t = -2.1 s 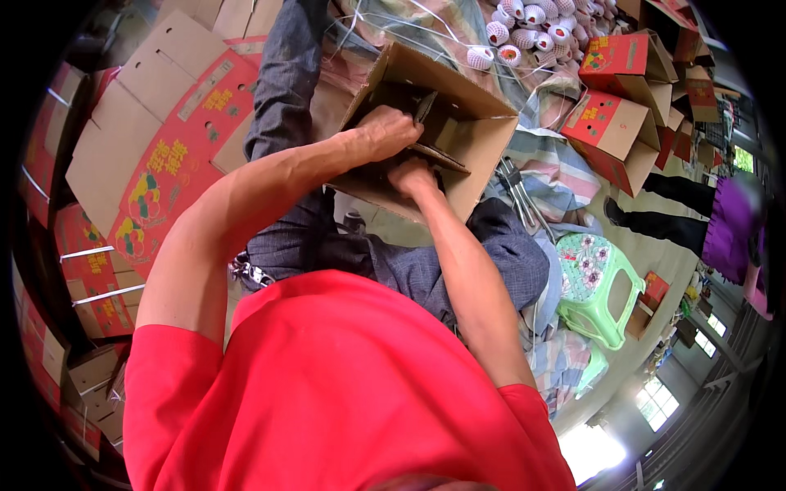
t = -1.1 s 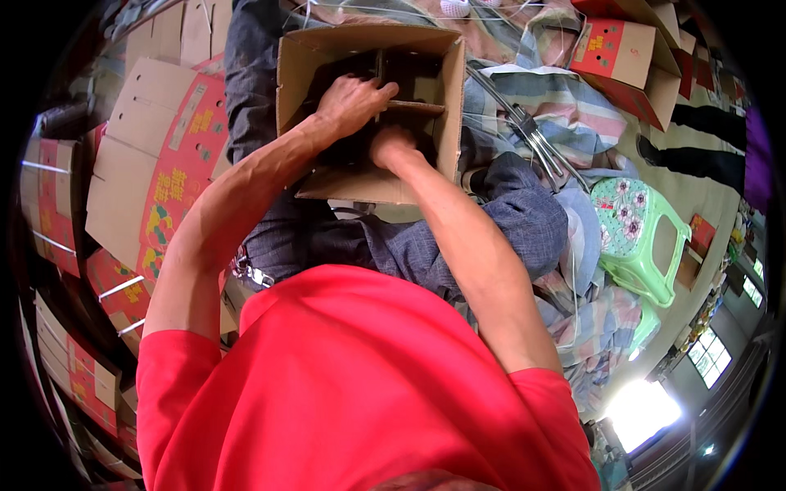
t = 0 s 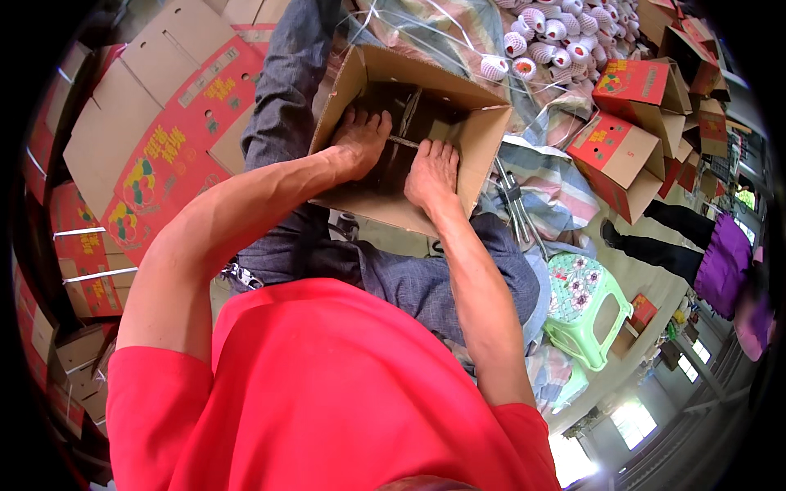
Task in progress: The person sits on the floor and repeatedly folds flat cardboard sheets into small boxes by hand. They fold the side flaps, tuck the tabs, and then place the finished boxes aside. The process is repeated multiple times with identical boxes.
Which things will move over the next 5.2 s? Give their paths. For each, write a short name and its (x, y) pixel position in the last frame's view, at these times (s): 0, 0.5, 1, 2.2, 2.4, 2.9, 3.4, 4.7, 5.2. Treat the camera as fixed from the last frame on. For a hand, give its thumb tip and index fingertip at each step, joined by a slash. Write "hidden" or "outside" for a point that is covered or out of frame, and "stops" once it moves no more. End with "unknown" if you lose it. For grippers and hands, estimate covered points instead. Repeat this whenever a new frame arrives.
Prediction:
red and brown cardboard box with dividers: (411, 137) (431, 134) (425, 140) (408, 113) (554, 127) hidden hidden hidden hidden
red and brown foldable cardboard carton: (160, 129) (160, 129) (160, 129) (160, 129) (160, 129) (160, 129) (160, 129) (164, 98) outside
left hand: (363, 153)/(383, 113) (387, 154)/(395, 123) (360, 166)/(346, 121) (334, 190)/(342, 166) (428, 194)/(444, 178) (653, 270)/(710, 255) (209, 126)/(200, 109) (121, 144)/(128, 140) (73, 149)/(84, 118)
right hand: (419, 175)/(430, 146) (422, 174)/(438, 142) (481, 177)/(499, 174) (593, 181)/(600, 172) (630, 283)/(638, 276) (625, 241)/(634, 238) (523, 145)/(536, 135) (459, 142)/(462, 126) (475, 184)/(483, 161)

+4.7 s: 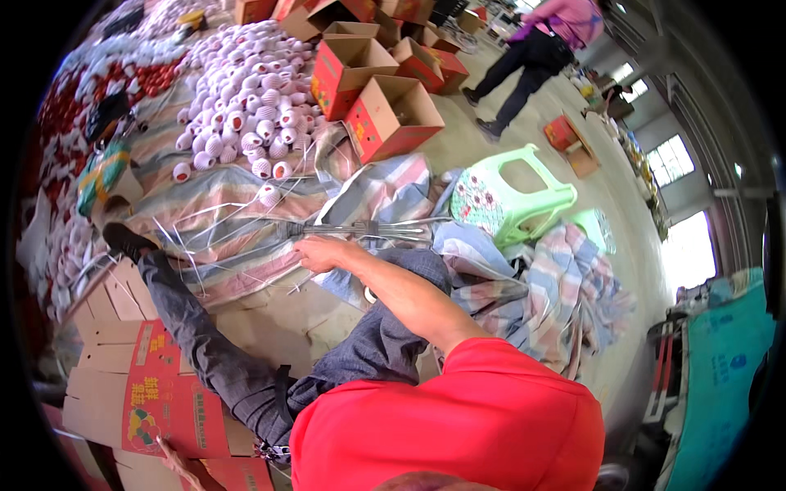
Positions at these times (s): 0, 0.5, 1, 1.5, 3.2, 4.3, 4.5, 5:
red and brown foldable cardboard carton: (147, 393) (151, 335) (290, 258) (265, 238) (344, 182) (362, 171) (362, 172) (379, 171)
left hand: (146, 438)/(149, 436) (116, 409)/(110, 402) (207, 307)/(210, 299) (259, 301)/(253, 289) (311, 325)/(306, 313) (328, 329)/(323, 305) (328, 329)/(324, 303) (332, 320)/(327, 310)
right hand: (300, 262)/(295, 252) (336, 268)/(326, 252) (343, 214)/(350, 195) (329, 231)/(331, 203) (379, 189)/(397, 170) (390, 171)/(414, 141) (390, 175)/(411, 146) (388, 185)/(412, 157)

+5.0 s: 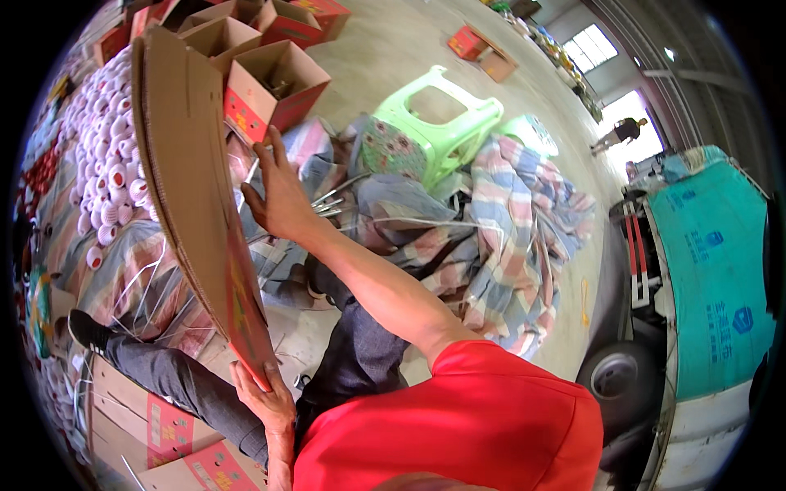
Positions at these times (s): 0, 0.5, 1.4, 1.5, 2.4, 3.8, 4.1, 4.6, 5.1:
red and brown foldable cardboard carton: (206, 209) (208, 203) (242, 211) (241, 231) (153, 291) (213, 329) (225, 332) (217, 352) (207, 394)
left hand: (265, 364)/(254, 357) (267, 363)/(254, 354) (269, 386)/(250, 366) (274, 392)/(254, 370) (166, 367)/(140, 358) outside/(206, 407) (263, 462)/(207, 418) (235, 474)/(203, 441) (203, 482)/(170, 456)
right hand: (246, 192)/(258, 145) (248, 201)/(257, 153) (250, 166)/(254, 140) (254, 154)/(261, 130) (137, 177)/(173, 153) (202, 103)/(205, 85) (197, 127)/(188, 102) (208, 127)/(198, 131) (127, 199)/(134, 208)

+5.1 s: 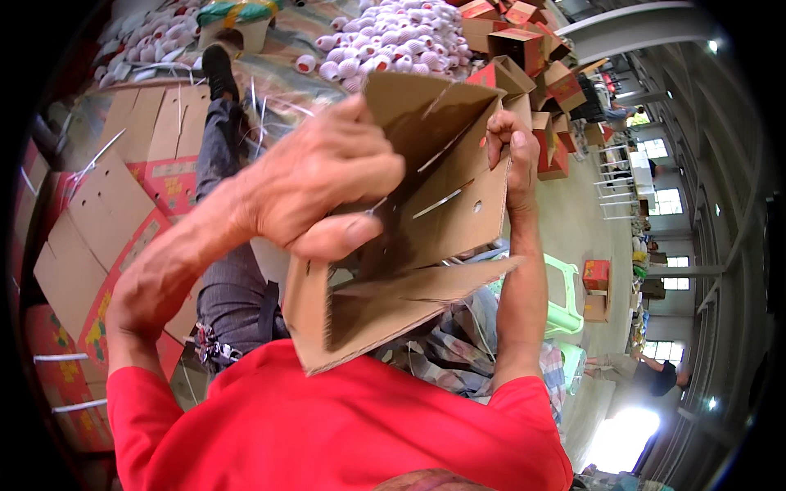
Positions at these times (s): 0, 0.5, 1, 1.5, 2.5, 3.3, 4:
red and brown foldable cardboard carton: (411, 227) (363, 228) (362, 243) (360, 246) (347, 256) (338, 244) (337, 246)
left hand: (375, 237)/(352, 195) (409, 210)/(383, 191) (367, 251)/(374, 236) (349, 261)/(348, 251) (333, 233)/(344, 212) (290, 307)/(322, 345) (320, 124)/(332, 142)
right hand: (507, 133)/(484, 130) (355, 207)/(351, 198) (363, 232)/(357, 214) (373, 248)/(365, 238) (350, 234)/(351, 222) (342, 238)/(334, 222) (346, 239)/(338, 223)

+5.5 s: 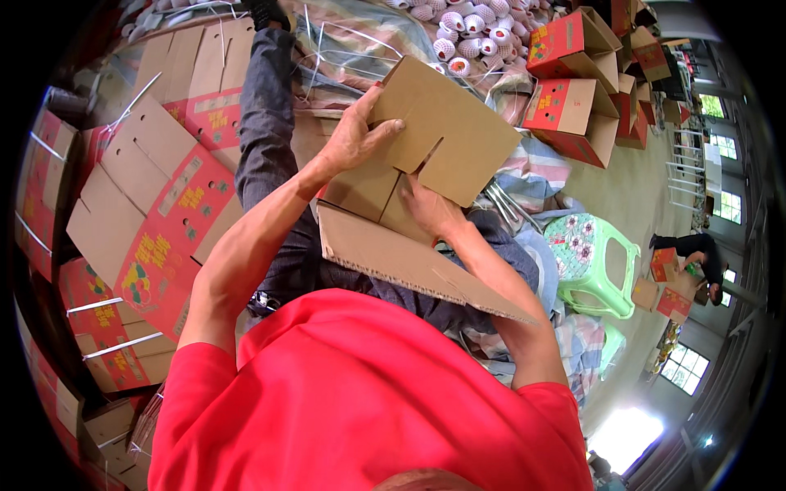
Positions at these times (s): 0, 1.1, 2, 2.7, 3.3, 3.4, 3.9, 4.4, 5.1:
red and brown foldable cardboard carton: (393, 196) (395, 186) (384, 197) (380, 201) (371, 204) (372, 203) (375, 203) (382, 196) (411, 184)
left hand: (401, 124)/(400, 93) (383, 130)/(381, 88) (362, 144)/(349, 111) (387, 90)/(415, 45) (401, 127)/(423, 114) (395, 138)/(414, 122) (389, 160)/(413, 140) (368, 184)/(402, 154) (363, 153)/(418, 164)
right hand: (405, 190)/(406, 170) (443, 177)/(467, 164) (447, 192)/(450, 171) (447, 195)/(453, 175) (435, 197)/(438, 186) (436, 194)/(444, 177) (436, 196)/(448, 163) (417, 209)/(439, 166) (416, 210)/(437, 165)

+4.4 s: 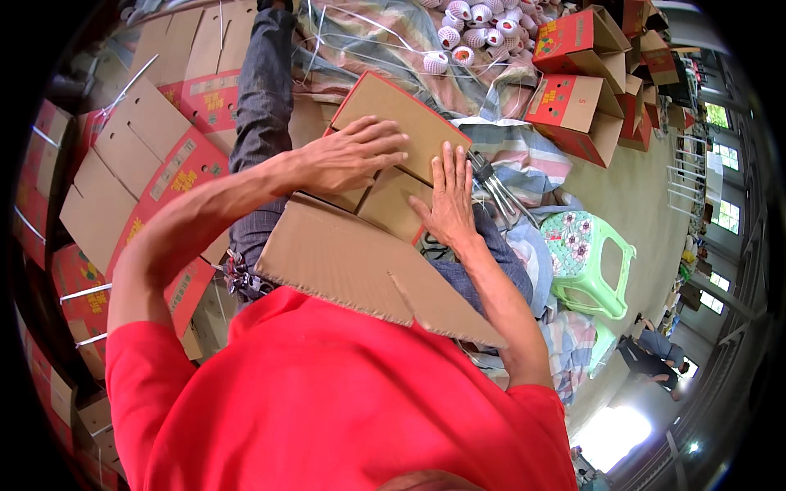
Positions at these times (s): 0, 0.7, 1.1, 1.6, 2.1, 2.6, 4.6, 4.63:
red and brown foldable cardboard carton: (378, 184) (408, 173) (398, 169) (381, 178) (379, 178) (375, 199) (404, 174) (405, 174)
left hand: (365, 171)/(401, 143) (360, 141)/(416, 156) (348, 175)/(387, 148) (317, 222)/(358, 191) (316, 216)/(355, 186) (302, 227)/(340, 199) (362, 160)/(372, 141) (363, 158)/(373, 140)
right hand: (413, 198)/(438, 155) (413, 200)/(437, 155) (419, 196)/(431, 158) (422, 190)/(439, 157) (427, 208)/(434, 185) (417, 240)/(415, 228) (432, 225)/(439, 214) (432, 225)/(439, 215)

